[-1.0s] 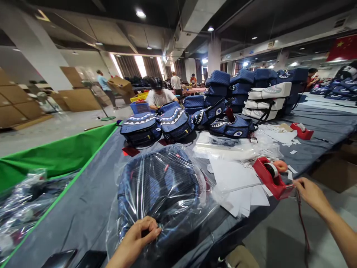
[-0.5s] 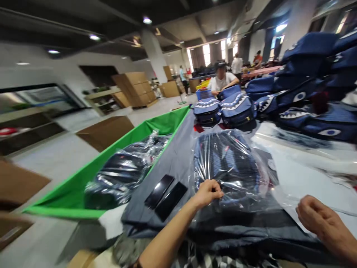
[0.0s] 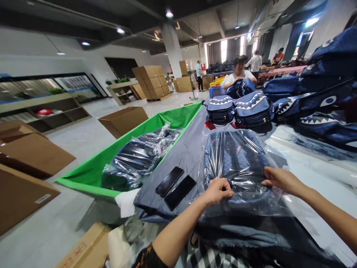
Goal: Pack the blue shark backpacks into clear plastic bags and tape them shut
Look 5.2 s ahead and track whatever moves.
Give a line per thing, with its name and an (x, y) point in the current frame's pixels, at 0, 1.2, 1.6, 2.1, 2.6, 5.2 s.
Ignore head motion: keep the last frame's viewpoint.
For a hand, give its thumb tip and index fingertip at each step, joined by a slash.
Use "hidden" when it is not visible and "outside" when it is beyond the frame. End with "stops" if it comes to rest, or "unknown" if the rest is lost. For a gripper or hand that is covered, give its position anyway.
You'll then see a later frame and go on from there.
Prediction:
blue backpack in clear plastic bag: (237, 165) (224, 169) (224, 170) (230, 171) (241, 162) (145, 150)
left hand: (233, 194)/(228, 196) (214, 191)/(209, 194) (217, 192)/(208, 194) (218, 193)/(211, 196) (217, 195)/(214, 194) unknown

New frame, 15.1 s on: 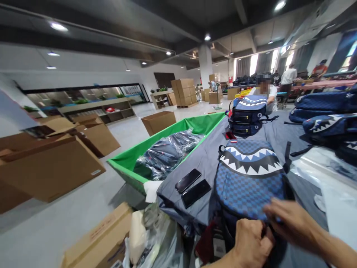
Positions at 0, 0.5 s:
blue checkered shark backpack: (251, 182) (261, 190)
left hand: (268, 232)/(268, 242) (277, 239)/(274, 224)
right hand: (261, 209)/(252, 205) (317, 237)/(310, 229)

